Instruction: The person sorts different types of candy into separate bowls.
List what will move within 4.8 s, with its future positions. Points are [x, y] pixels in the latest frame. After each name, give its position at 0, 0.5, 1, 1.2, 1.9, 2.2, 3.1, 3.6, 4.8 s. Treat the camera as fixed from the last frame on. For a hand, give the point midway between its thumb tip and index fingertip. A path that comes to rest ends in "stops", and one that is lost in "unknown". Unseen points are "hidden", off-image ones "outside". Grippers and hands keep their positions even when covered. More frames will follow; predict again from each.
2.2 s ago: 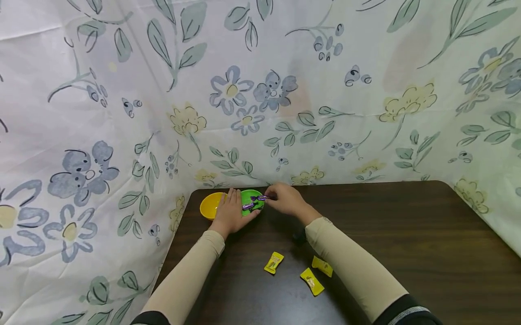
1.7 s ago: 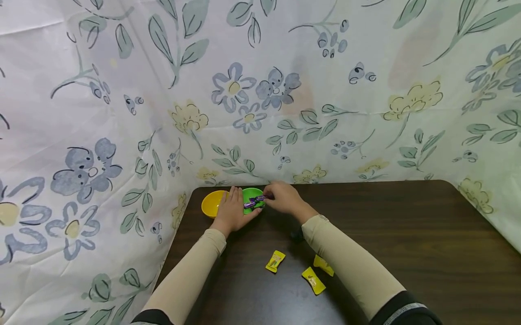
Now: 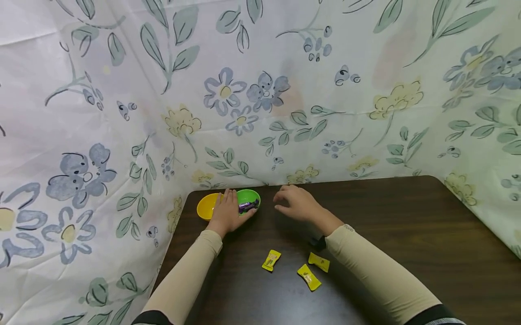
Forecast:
yellow wrapped candy: [319, 262] [319, 262] [319, 262] [319, 262] [319, 262] [319, 262] [319, 262] [318, 261] [307, 255]
right hand: [274, 207] [308, 217] [333, 232] [335, 237] [335, 248] [334, 249] [322, 266] [318, 268] [305, 262]

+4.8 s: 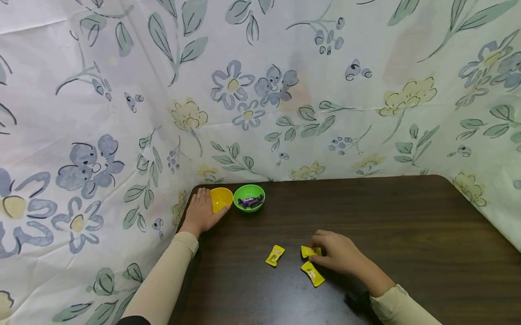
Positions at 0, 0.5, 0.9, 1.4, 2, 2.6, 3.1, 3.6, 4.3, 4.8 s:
yellow wrapped candy: [311, 252] [299, 249] [288, 243] [274, 232] [259, 219] [249, 205] [239, 198] [231, 197] [219, 207] [219, 207]
right hand: [310, 259] [297, 254] [286, 248] [273, 238] [257, 223] [247, 206] [237, 200] [230, 198] [235, 193] [251, 201]

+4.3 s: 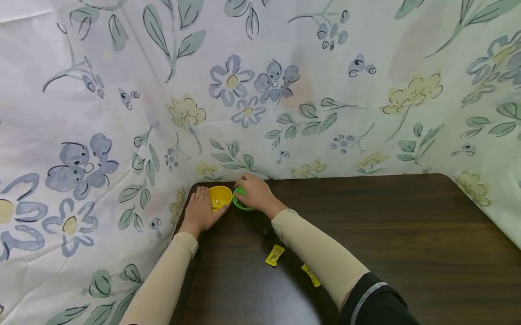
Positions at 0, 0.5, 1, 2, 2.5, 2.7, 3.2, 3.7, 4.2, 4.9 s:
yellow wrapped candy: [311, 275] [311, 275] [311, 275] [311, 275] [311, 275] [311, 275] [312, 273] [310, 275] [300, 269] [288, 245]
right hand: [234, 192] [251, 200] [272, 220] [300, 253] [309, 271] [314, 280] [312, 283] [309, 281] [300, 274] [287, 249]

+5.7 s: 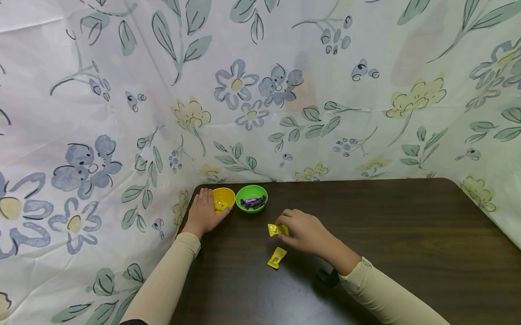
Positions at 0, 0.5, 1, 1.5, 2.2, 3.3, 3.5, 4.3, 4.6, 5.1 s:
yellow wrapped candy: [278, 230] [276, 229] [274, 228] [272, 222] [260, 210] [245, 198] [241, 197] [235, 194] [228, 194] [224, 204]
right hand: [277, 234] [275, 234] [273, 233] [270, 227] [257, 214] [243, 200] [240, 199] [233, 196] [228, 195] [229, 198]

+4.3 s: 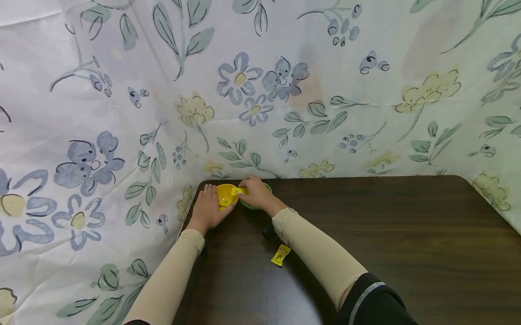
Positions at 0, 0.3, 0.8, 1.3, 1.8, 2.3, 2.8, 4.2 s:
yellow wrapped candy: [239, 191] [232, 192] [227, 201] hidden hidden hidden hidden hidden
right hand: [236, 193] [231, 192] [233, 195] [240, 207] [253, 220] [274, 238] [284, 250] [279, 265]

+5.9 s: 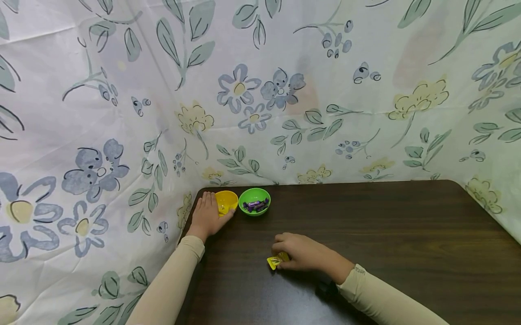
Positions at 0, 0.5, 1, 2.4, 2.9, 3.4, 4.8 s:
yellow wrapped candy: [278, 261] [276, 256] [272, 249] [259, 227] [257, 218] [252, 207] [227, 203]
right hand: [276, 265] [274, 261] [269, 255] [256, 232] [254, 222] [247, 211] [231, 197]

